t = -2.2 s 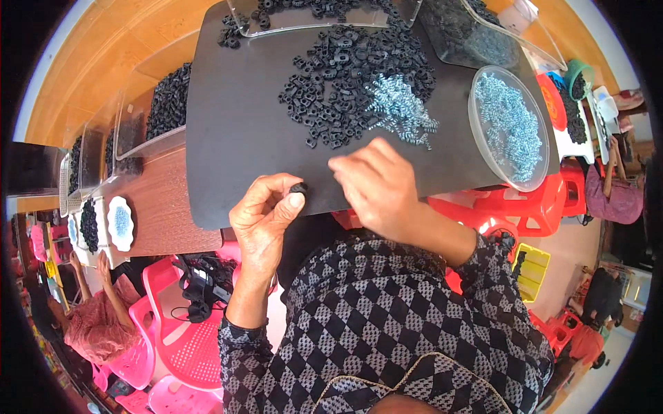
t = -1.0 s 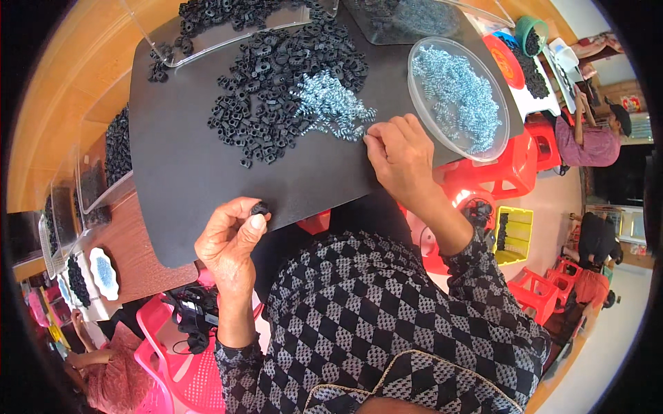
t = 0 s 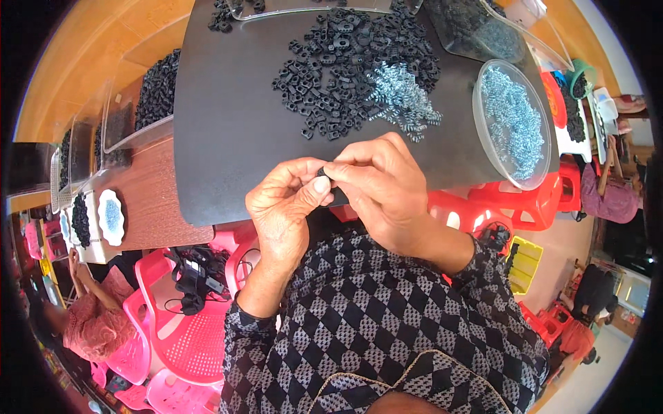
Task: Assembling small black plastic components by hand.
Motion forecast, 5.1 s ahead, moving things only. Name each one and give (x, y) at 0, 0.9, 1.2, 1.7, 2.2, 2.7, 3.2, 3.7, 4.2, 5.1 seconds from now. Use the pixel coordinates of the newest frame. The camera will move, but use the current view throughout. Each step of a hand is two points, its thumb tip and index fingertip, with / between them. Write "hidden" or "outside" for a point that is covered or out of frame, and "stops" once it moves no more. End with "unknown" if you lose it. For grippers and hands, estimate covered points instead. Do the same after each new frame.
black plastic housing: (324, 174) (287, 179) (297, 176) (313, 179) (317, 179) (331, 184) (319, 192) (337, 200) (335, 211) (326, 213)
small metal spring: (320, 172) (289, 177) (300, 174) hidden hidden hidden hidden hidden hidden hidden
small black plastic plunger: hidden hidden (314, 159) (322, 174) (325, 174) (343, 183) (327, 187) (348, 193) (346, 207) (338, 208)
left hand: (325, 179)/(323, 164) (287, 186)/(281, 171) (298, 182)/(290, 166) (314, 185)/(308, 168) (318, 186)/(312, 169) (329, 193)/(325, 173) (320, 199)/(317, 182) (341, 209)/(336, 193) (337, 216)/(332, 200) (330, 219)/(327, 203)
right hand: (345, 179)/(334, 166) (320, 147)/(310, 131) (327, 163)/(329, 155) (333, 176)/(338, 173) (335, 174)/(330, 164) (354, 182)/(345, 177) (337, 182)/(333, 174) (354, 211)/(372, 203) (354, 221)/(368, 215) (345, 224)/(359, 221)

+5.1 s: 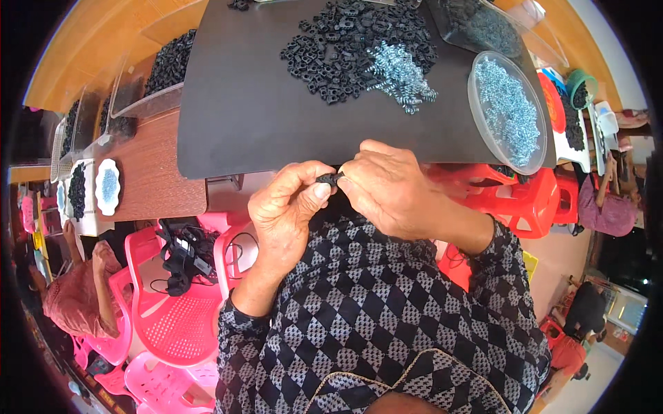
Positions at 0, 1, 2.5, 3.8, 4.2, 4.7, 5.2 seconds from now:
black plastic housing: (326, 180) (338, 188) (341, 157) (333, 149) (332, 144) (380, 120) outside
small black plastic plunger: (339, 176) (350, 186) hidden hidden hidden hidden hidden
left hand: (330, 186)/(327, 171) (345, 192)/(343, 179) (344, 157)/(342, 149) (327, 151)/(329, 144) (322, 146)/(331, 142) (318, 137)/(327, 134) (275, 101)/(272, 83)
right hand: (344, 194)/(359, 190) (357, 201)/(373, 194) (344, 170)/(357, 158) (336, 164)/(343, 140) (335, 163)/(346, 143) (380, 129)/(396, 107) outside

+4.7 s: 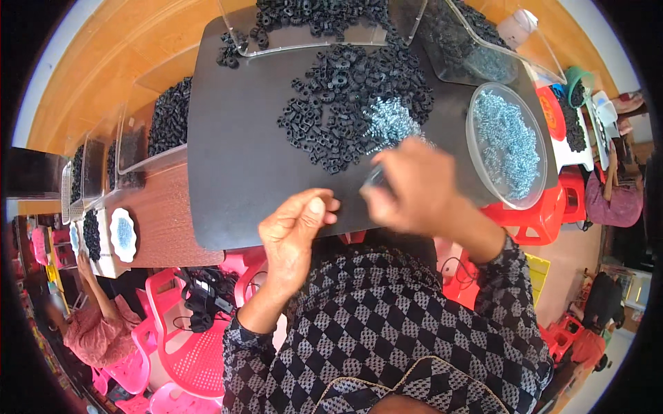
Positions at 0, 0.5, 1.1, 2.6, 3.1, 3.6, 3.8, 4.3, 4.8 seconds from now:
black plastic housing: (373, 179) (498, 2) hidden hidden hidden hidden hidden hidden hidden
black plastic housing: hidden hidden hidden (325, 190) (331, 202) (336, 218) (335, 219) (330, 210) (327, 211)
left hand: (317, 202)/(325, 193) (275, 161)/(269, 142) (321, 106)/(301, 103) (322, 193)/(323, 177) (327, 204)/(321, 183) (336, 225)/(333, 207) (334, 222)/(332, 209) (327, 215)/(325, 201) (326, 217)/(324, 202)
right hand: (374, 187)/(386, 167) (499, 9)/(507, 3) (456, 73)/(456, 62) (339, 199)/(338, 183) (338, 212)/(339, 194) (344, 221)/(348, 208) (352, 209)/(357, 197) (358, 171)/(349, 158) (428, 174)/(431, 166)

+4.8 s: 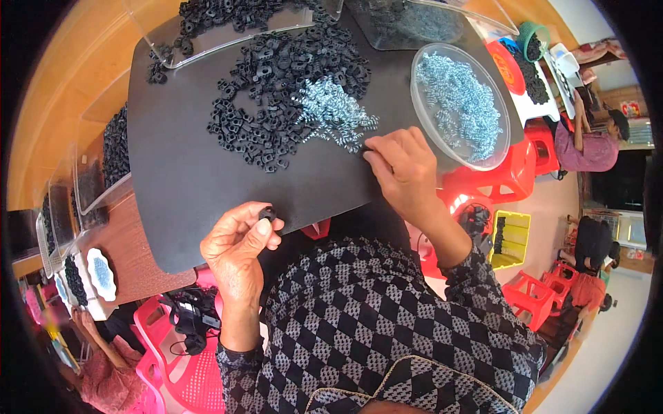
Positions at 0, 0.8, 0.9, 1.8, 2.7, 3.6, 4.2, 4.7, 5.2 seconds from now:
black plastic housing: (267, 214) (271, 189) (272, 187) (278, 153) (285, 132) (279, 146) (282, 186) (279, 199) (276, 213)
small metal spring: hidden hidden hidden (290, 158) (302, 146) (310, 141) (282, 179) (279, 193) (276, 207)
left hand: (267, 221)/(263, 205) (273, 198)/(269, 183) (273, 194)/(269, 179) (281, 159)/(270, 146) (283, 134)/(278, 131) (284, 154)/(276, 138) (284, 192)/(278, 176) (277, 213)/(272, 201) (274, 217)/(268, 199)
right hand: (373, 153)/(373, 143) (321, 143)/(322, 136) (319, 142)/(320, 134) (294, 170)/(294, 151) (311, 160)/(313, 136) (323, 145)/(321, 134) (298, 185)/(287, 167) (292, 227)/(273, 210) (292, 210)/(275, 193)

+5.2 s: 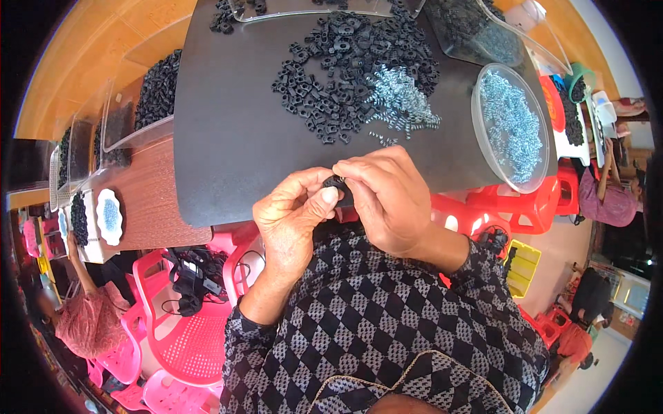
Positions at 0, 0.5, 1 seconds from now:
black plastic housing: (335, 184) (317, 180) (304, 178)
small metal spring: (340, 178) (318, 177) (305, 175)
left hand: (333, 188)/(329, 169) (318, 185)/(320, 169) (304, 185)/(305, 167)
right hand: (352, 185)/(347, 162) (367, 165)/(359, 148) (353, 148)/(354, 137)

